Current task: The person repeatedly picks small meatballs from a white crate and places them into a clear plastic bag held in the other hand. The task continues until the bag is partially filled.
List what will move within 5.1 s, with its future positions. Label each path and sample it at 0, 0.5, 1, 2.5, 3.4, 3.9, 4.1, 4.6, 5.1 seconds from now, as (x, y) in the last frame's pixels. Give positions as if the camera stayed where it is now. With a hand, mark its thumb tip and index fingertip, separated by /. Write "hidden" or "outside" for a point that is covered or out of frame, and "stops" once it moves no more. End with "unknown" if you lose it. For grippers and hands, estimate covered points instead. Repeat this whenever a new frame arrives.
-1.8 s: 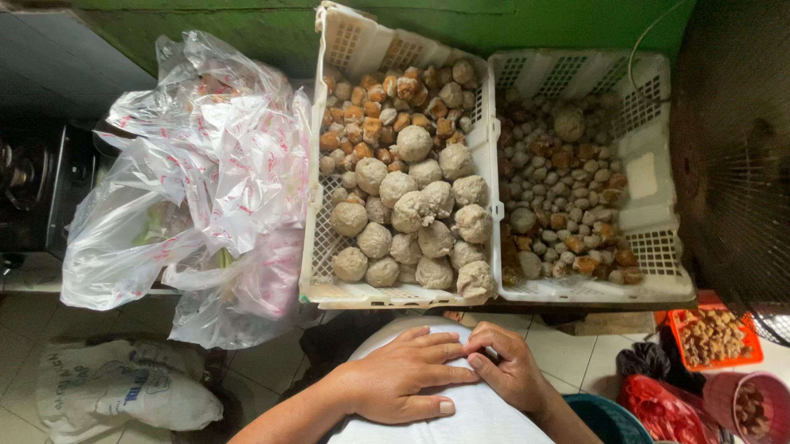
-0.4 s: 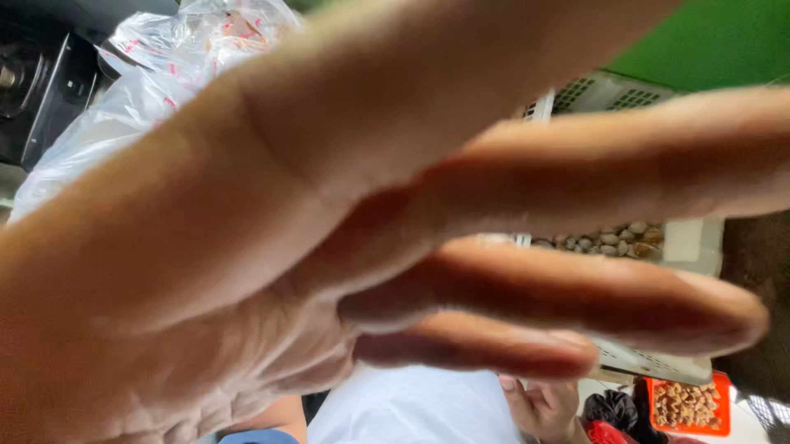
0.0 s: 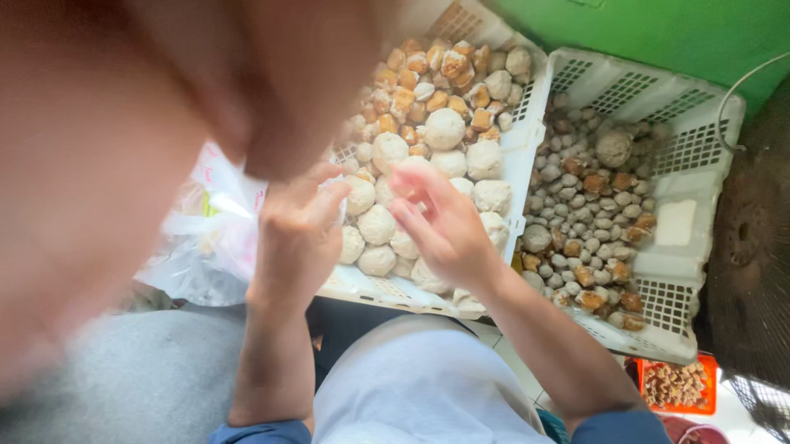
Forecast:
white translucent plastic bag with red print: (192, 144) (192, 144) (192, 144) (192, 144) (192, 144) (215, 172) (223, 135) (399, 339) (442, 323)
crumpled clear plastic bag: hidden (288, 154) (363, 139) (442, 377) outside outside outside hidden hidden
left hand: (339, 196)/(336, 171) (299, 180)/(285, 183) (349, 200)/(313, 147) (440, 402)/(453, 398) (181, 183)/(96, 152) (187, 155)/(177, 133) (244, 147)/(224, 123) (252, 255)/(252, 270) (395, 242)/(383, 237)
right hand: (403, 221)/(408, 182) (333, 164)/(334, 166) (485, 153)/(468, 165) (416, 407)/(422, 364) (280, 45)/(284, 29) (274, 89)/(273, 30) (268, 192)/(251, 110) (652, 400)/(580, 253) (528, 289)/(529, 278)

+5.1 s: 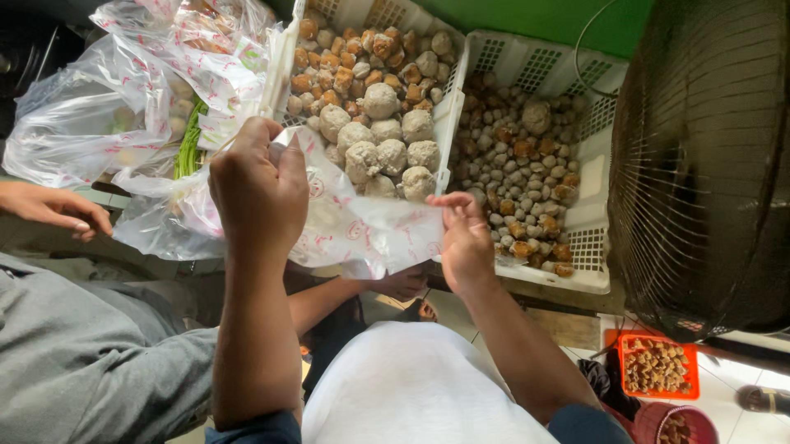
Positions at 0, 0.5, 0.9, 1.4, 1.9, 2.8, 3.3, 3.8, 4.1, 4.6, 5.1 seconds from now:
white translucent plastic bag with red print: (352, 222) (373, 265) (349, 261) (349, 252) (391, 228) (407, 233) (401, 173) (339, 149) (335, 165) (356, 149) (344, 140)
left hand: (293, 142)/(282, 139) (378, 142)/(373, 147) (404, 227)/(398, 155) (385, 192)/(384, 208) (406, 232)/(388, 211) (417, 210)/(430, 211) (383, 210)/(348, 163) (321, 130)/(320, 104) (314, 136)/(328, 89) (341, 130)/(351, 91) (349, 88)/(349, 38)
right hand: (442, 210)/(442, 200) (370, 240)/(382, 215) (415, 231)/(414, 226) (406, 228)/(396, 206) (425, 242)/(422, 241) (423, 223)/(444, 224) (484, 135)/(476, 142) (350, 164)/(353, 152) (360, 193)/(363, 170) (469, 160)/(501, 133) (469, 173)/(488, 149)

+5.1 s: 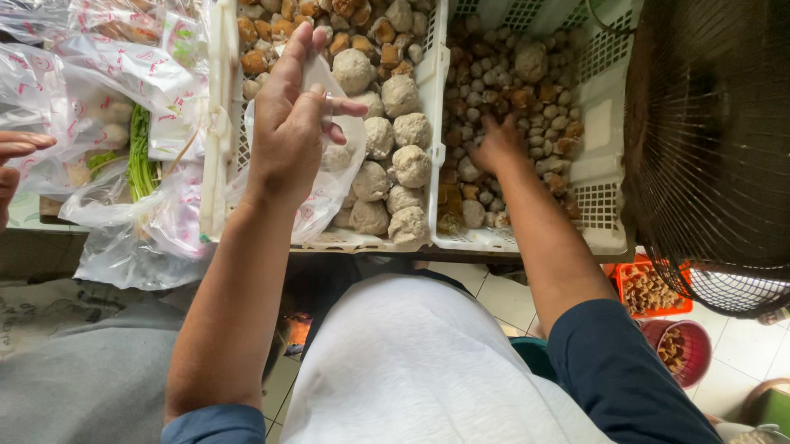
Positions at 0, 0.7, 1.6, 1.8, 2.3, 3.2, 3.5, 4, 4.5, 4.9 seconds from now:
white translucent plastic bag with red print: (315, 166) (306, 144) (285, 125) (290, 154) (254, 151) (286, 162) (267, 159) (277, 144) (284, 137) (281, 148)
handful of small meatballs: hidden hidden hidden hidden hidden hidden hidden (525, 125) (521, 138) (460, 158)
left hand: (311, 99)/(301, 30) (317, 108)/(313, 48) (350, 146)/(373, 89) (258, 154)/(260, 70) (222, 210)/(197, 125) (240, 216)/(227, 149) (247, 215)/(231, 143) (263, 195)/(250, 122) (265, 187)/(255, 113) (267, 201)/(265, 127)
right hand: (469, 152)/(489, 122) (559, 108)/(520, 118) (337, 178)/(321, 185) (261, 136)/(259, 150) (327, 194)/(288, 153) (500, 123)/(527, 93) (498, 127)/(523, 102) (527, 115)/(522, 105) (544, 114)/(519, 119) (474, 130)/(450, 144)

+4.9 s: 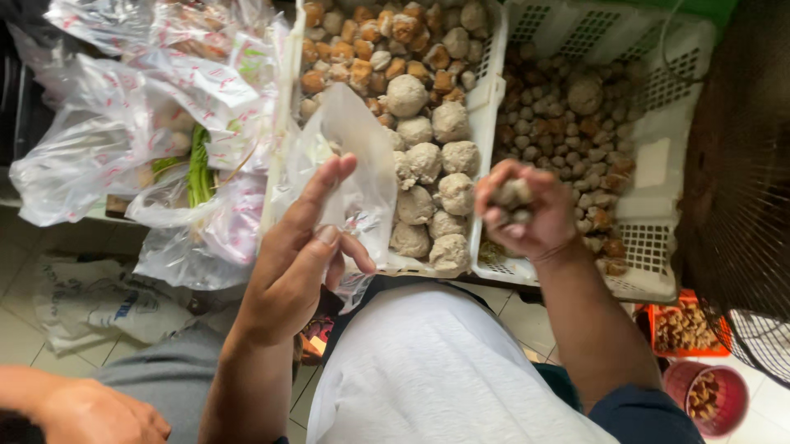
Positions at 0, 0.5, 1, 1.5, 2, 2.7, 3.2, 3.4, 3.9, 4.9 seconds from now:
white translucent plastic bag with red print: (343, 185) (338, 185) (349, 183) (340, 183) (351, 181) (357, 177) (358, 204) (350, 213) (342, 204) (343, 198)
handful of small meatballs: hidden hidden hidden hidden (597, 166) (575, 196) (572, 180) (571, 174) (568, 160) (499, 197)
left hand: (325, 237)/(330, 163) (296, 250)/(298, 173) (315, 259)/(314, 187) (318, 262)/(318, 192) (311, 246)/(312, 172) (319, 244)/(319, 172) (315, 264)/(314, 188) (308, 269)/(305, 197) (312, 270)/(309, 197) (313, 266)/(310, 192)
right hand: (530, 174)/(504, 186) (427, 196)/(419, 190) (532, 152)/(559, 128) (543, 151)/(557, 132) (627, 150)/(596, 139) (616, 168)/(581, 157) (562, 182)/(560, 162) (565, 183)/(560, 163) (582, 141)/(579, 142) (499, 198)/(491, 194)

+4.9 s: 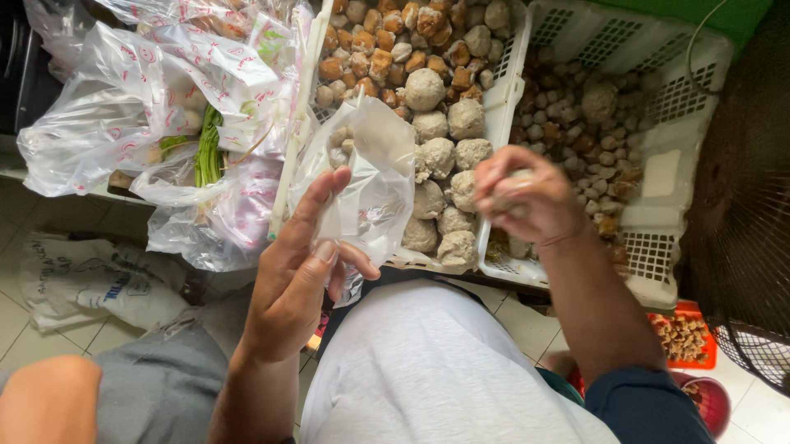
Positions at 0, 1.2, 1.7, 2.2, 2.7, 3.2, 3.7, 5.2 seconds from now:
white translucent plastic bag with red print: (358, 185) (351, 169) (363, 171) (368, 170) (370, 175) (355, 179) (344, 174) (357, 181)
handful of small meatballs: hidden hidden hidden (589, 172) (571, 194) (581, 155) (567, 142) (381, 218)
left hand: (325, 251)/(325, 177) (291, 232)/(288, 162) (306, 237)/(305, 161) (313, 231)/(312, 153) (315, 229)/(313, 151) (297, 246)/(291, 175) (294, 238)/(286, 165) (318, 254)/(329, 173)
right hand: (508, 194)/(500, 190) (541, 156)/(556, 126) (534, 184)/(540, 158) (605, 155)/(588, 152) (560, 188)/(559, 189) (572, 162)/(574, 157) (558, 151)/(560, 142) (400, 223)/(373, 210)

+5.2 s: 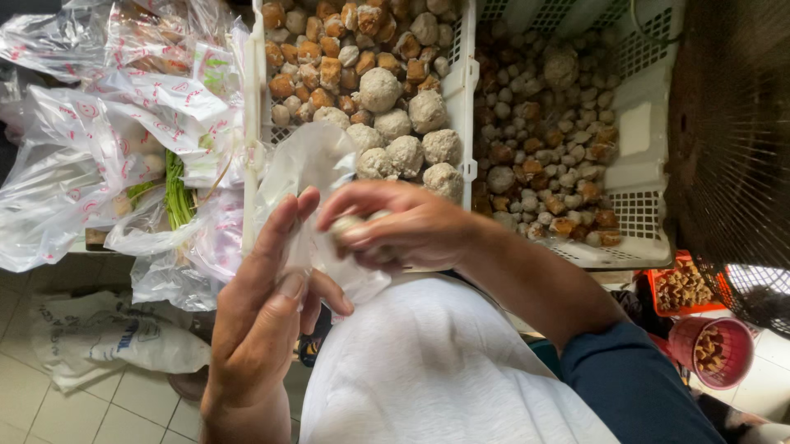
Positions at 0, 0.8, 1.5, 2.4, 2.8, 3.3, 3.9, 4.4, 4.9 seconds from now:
white translucent plastic bag with red print: (315, 203) (346, 189) (347, 189) (347, 197) (343, 197) (343, 196) (325, 198) (278, 121) (341, 42)
handful of small meatballs: hidden hidden (557, 143) (559, 166) (557, 165) (543, 173) (383, 248) hidden hidden
left hand: (288, 285)/(284, 201) (309, 267)/(297, 192) (316, 252)/(303, 178) (304, 267)/(289, 189) (298, 264)/(284, 186) (300, 261)/(289, 182) (307, 270)/(303, 185) (92, 102)/outside (259, 72)/outside
right hand: (371, 235)/(344, 225) (549, 110)/(577, 75) (563, 119)/(550, 115) (576, 136)/(567, 140) (572, 143)/(566, 138) (574, 150)/(552, 138) (392, 250)/(362, 233) (315, 56)/(305, 38) (402, 1)/outside

